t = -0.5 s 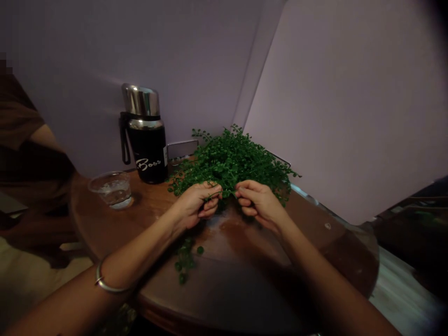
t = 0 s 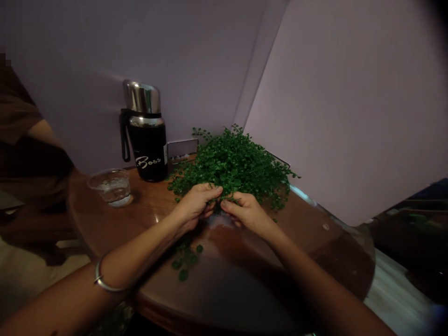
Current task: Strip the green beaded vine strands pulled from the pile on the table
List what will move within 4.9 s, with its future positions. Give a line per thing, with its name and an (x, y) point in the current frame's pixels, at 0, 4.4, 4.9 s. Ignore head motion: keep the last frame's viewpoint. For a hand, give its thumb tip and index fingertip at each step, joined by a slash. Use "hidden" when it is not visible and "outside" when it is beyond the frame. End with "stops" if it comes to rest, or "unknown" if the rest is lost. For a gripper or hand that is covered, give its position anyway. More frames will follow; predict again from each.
green leafy vine sprig: (209, 203) (190, 189) (202, 190)
left hand: (226, 188)/(214, 198) (215, 179)/(205, 180) unknown

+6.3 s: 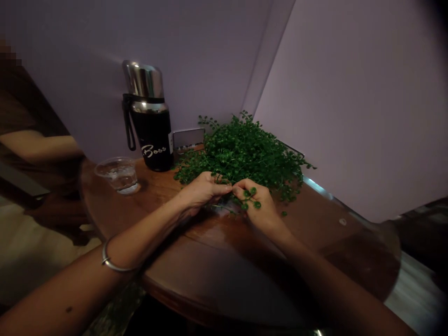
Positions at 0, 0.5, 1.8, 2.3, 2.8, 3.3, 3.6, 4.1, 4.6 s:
green leafy vine sprig: (225, 191) (222, 187) (221, 188) (211, 185) (219, 185) (222, 186) (221, 185) (219, 189) (217, 190)
left hand: (236, 190)/(229, 192) (236, 186)/(230, 189) (239, 190)/(228, 189) (239, 188)/(233, 187) (238, 182)/(230, 186) (242, 187)/(233, 188) (239, 186)/(233, 187) (235, 195)/(235, 193) (234, 187)/(229, 182)
right hand: (235, 188)/(234, 196) (252, 171)/(244, 182) (241, 187)/(247, 197) (270, 169)/(270, 178) (234, 185)/(235, 190) (247, 178)/(252, 184) (249, 183)/(248, 182) (243, 180)/(246, 187) (237, 185)/(242, 196)

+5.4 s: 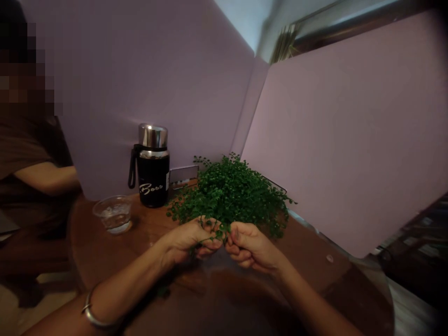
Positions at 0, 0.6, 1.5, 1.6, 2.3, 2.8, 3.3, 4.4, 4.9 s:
green leafy vine sprig: (211, 235) (212, 230) (216, 223) (215, 224) (211, 232) (213, 230) (213, 234) (212, 229) (202, 224)
left hand: (221, 246)/(218, 240) (227, 240)/(219, 238) (233, 235)/(223, 235) (232, 234)/(222, 234) (228, 246)/(223, 243) (227, 241)/(224, 241) (229, 235)/(226, 237) (228, 231)/(225, 222) (217, 214)/(214, 213)
right hand: (230, 233)/(235, 242) (228, 224)/(230, 230) (234, 215)/(240, 225) (234, 214)/(240, 224) (227, 230)/(226, 235) (230, 237)/(225, 237) (234, 218)/(237, 223) (233, 226)/(233, 233) (227, 234)/(227, 240)

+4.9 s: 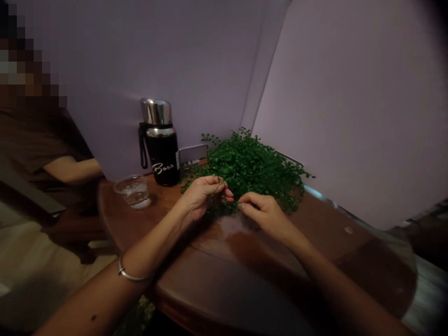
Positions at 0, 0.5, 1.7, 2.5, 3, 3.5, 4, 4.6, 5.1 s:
green leafy vine sprig: (214, 198) (217, 206) (194, 199) (196, 199) (207, 205) (220, 211) (211, 212) (218, 210) (211, 220)
left hand: (228, 188)/(226, 187) (238, 195)/(232, 191) (207, 168)/(209, 177) (207, 180)/(210, 177) unknown
right hand: (240, 206)/(240, 212) (236, 201)/(236, 200) (245, 191)/(241, 199) (382, 168)/(373, 175) unknown

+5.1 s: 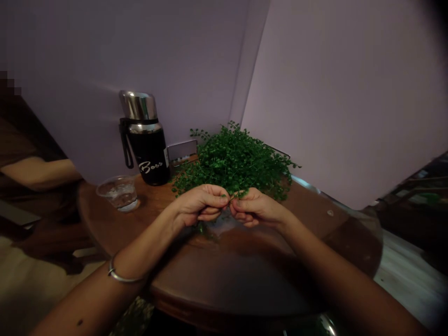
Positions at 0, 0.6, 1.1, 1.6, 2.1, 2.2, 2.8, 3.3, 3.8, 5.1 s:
green leafy vine sprig: (206, 217) (209, 208) (198, 216) (199, 218) (198, 215) (197, 215) (200, 218) (193, 218) (201, 219) (198, 214)
left hand: (230, 202)/(226, 204) (230, 189)/(223, 196) (232, 191)/(222, 200) (231, 199)/(216, 202) (231, 196)/(221, 200) (232, 198)/(223, 201) (234, 204)/(227, 203) (235, 207)/(231, 209) (236, 210)/(235, 206) (234, 206)/(229, 192)
right hand: (232, 204)/(237, 215) (231, 196)/(230, 194) (227, 195)/(238, 205) (228, 203)/(239, 212) (231, 195)/(232, 198) (229, 194)/(233, 201) (242, 178)/(246, 184) (230, 196)/(234, 203) (242, 182)/(243, 185) (225, 199)/(232, 209)

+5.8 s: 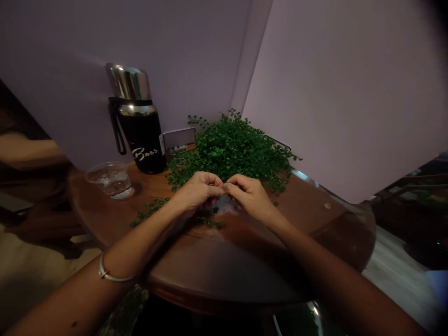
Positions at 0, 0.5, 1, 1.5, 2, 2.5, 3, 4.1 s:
green leafy vine sprig: (195, 205) (194, 203) (199, 203) (196, 206) (207, 198) (213, 200) (214, 202) (188, 166)
left hand: (228, 192)/(223, 194) (227, 193)/(222, 197) (231, 195)/(227, 193) (232, 203)/(231, 185) (227, 193)/(221, 193) (231, 199)/(228, 200) (230, 203)/(226, 205) (193, 148)/(192, 153)
right hand: (226, 186)/(227, 192) (226, 189)/(225, 197) (236, 178)/(236, 181) (235, 174)/(232, 184) (231, 179)/(234, 191) (239, 169)/(241, 183) (226, 190)/(230, 199) (210, 207)/(203, 197)

